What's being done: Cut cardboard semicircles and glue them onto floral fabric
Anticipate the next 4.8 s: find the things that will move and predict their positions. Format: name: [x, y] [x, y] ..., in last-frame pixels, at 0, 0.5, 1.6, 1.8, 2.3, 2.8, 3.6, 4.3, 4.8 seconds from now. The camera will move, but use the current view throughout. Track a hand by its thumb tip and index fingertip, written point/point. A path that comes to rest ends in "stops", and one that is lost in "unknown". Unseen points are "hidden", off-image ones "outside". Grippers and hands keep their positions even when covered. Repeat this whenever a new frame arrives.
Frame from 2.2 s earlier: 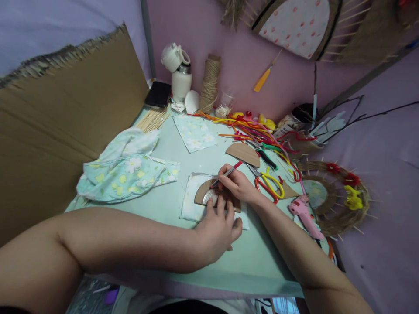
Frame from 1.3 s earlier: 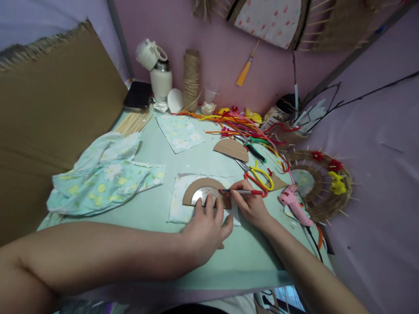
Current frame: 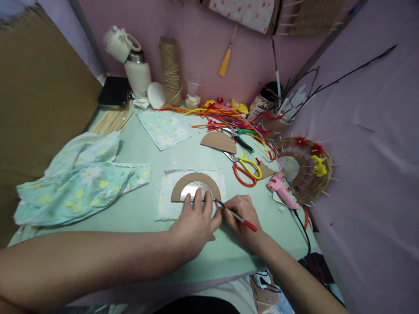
red and silver pen: [236, 215] [236, 215] [244, 215] [240, 209] [237, 207] [238, 204] stops
clear plastic protractor: [197, 193] [197, 193] [198, 192] [197, 191] [202, 211] [203, 213] [207, 224] [203, 221] [205, 214]
left hand: [214, 237]/[219, 209] [213, 236]/[219, 208] [214, 234]/[220, 207] [214, 234]/[219, 207] [213, 246]/[223, 229] [211, 235]/[214, 218] [205, 227]/[208, 217] [195, 237]/[201, 213] [195, 223]/[205, 207]
right hand: [226, 208]/[226, 212] [227, 208]/[226, 212] [235, 208]/[229, 207] [231, 203]/[225, 197] [227, 199]/[224, 198] stops

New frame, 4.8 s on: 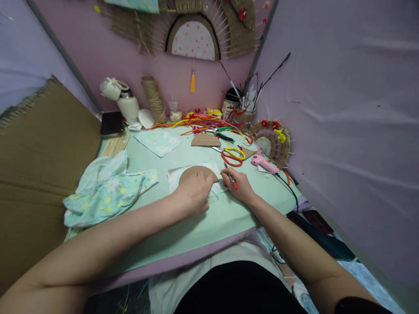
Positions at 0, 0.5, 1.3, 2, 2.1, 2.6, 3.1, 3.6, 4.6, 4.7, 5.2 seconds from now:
red and silver pen: [230, 176] [231, 177] [219, 178] stops
clear plastic protractor: [208, 190] [205, 178] [197, 181] [197, 182] [197, 182] [197, 181] [196, 183] [196, 183] [196, 182] [196, 182] [196, 179]
left hand: [202, 199]/[207, 186] [199, 182]/[202, 174] [209, 196]/[208, 187] [211, 195]/[208, 188] [210, 195]/[208, 188] [211, 196]/[208, 188] [210, 197]/[209, 189] [210, 198]/[209, 188] [210, 195]/[209, 187] [209, 196]/[209, 188] [198, 180]/[199, 177]
right hand: [223, 175]/[221, 177] [224, 175]/[221, 177] [212, 184]/[208, 179] stops

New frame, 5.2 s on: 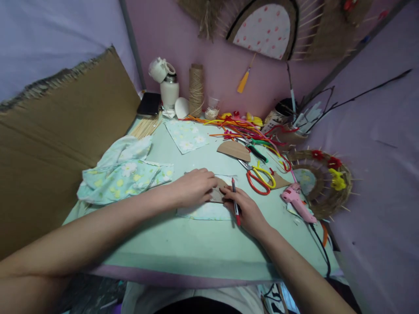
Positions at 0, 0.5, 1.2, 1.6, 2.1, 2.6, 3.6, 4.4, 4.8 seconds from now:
red and silver pen: [236, 202] [237, 202] [236, 202] [236, 203] [245, 197] [244, 198] [242, 201] stops
left hand: [214, 195]/[216, 191] [204, 192]/[214, 190] [202, 194]/[213, 193] [202, 194]/[213, 192] [202, 194]/[212, 191] [202, 193]/[213, 190] [203, 194]/[212, 192] [203, 194]/[212, 188] [204, 190]/[212, 188]
right hand: [228, 203]/[222, 201] [229, 202]/[224, 201] [229, 203]/[223, 202] [229, 203]/[222, 202] [236, 197]/[233, 192] [232, 199]/[230, 194] [232, 203]/[227, 199] stops

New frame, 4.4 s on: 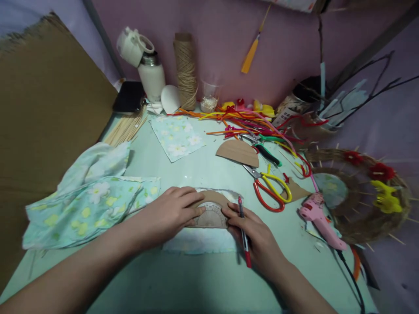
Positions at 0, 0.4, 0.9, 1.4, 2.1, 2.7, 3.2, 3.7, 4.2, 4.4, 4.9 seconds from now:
red and silver pen: [244, 232] [245, 232] [245, 230] [246, 230] [245, 230] [246, 230] [258, 219] [237, 190] [237, 187] [236, 189] [238, 190]
left hand: [196, 219]/[209, 209] [198, 215]/[209, 210] [195, 218]/[208, 209] [199, 218]/[209, 212] [199, 219]/[214, 214] [207, 234]/[215, 211] [203, 234]/[214, 209] [203, 233]/[213, 210] [202, 231]/[213, 209] [204, 233]/[212, 211] [214, 256]/[218, 218]
right hand: [233, 228]/[225, 225] [233, 228]/[227, 223] [233, 227]/[226, 223] [232, 227]/[226, 222] [232, 227]/[226, 223] [233, 227]/[226, 224] [243, 215]/[231, 206] [226, 187]/[227, 193] [227, 183]/[229, 190] [226, 185]/[228, 191] [226, 186]/[229, 194]

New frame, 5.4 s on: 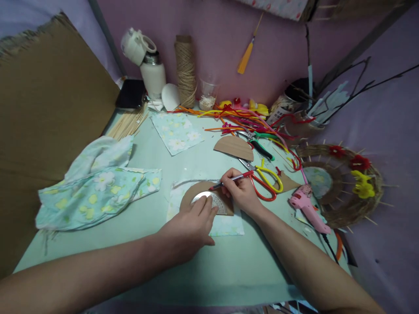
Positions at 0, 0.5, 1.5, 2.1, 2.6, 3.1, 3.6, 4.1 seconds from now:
red and silver pen: [232, 180] [230, 180] [231, 180] [231, 181] [231, 180] [234, 179] [235, 217] [235, 214]
left hand: [211, 241]/[215, 206] [210, 243]/[214, 207] [208, 241]/[214, 207] [208, 242]/[214, 207] [208, 241]/[214, 207] [209, 241]/[215, 207] [209, 237]/[218, 209] [201, 212]/[213, 201]
right hand: [221, 176]/[224, 184] [220, 176]/[223, 185] [221, 177]/[224, 185] [221, 177]/[224, 185] [220, 177]/[224, 185] [226, 174]/[226, 181] [222, 217]/[216, 208] [226, 215]/[221, 218]

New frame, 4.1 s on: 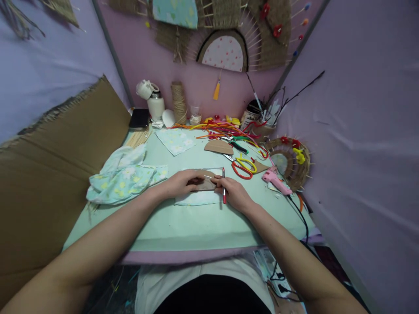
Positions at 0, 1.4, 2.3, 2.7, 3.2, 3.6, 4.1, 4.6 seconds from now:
red and silver pen: [224, 186] [225, 186] [225, 186] [233, 188] [222, 202] stops
right hand: [218, 188]/[215, 190] [218, 188]/[216, 190] [218, 188]/[215, 189] [223, 187]/[218, 182] [213, 197]/[208, 199] stops

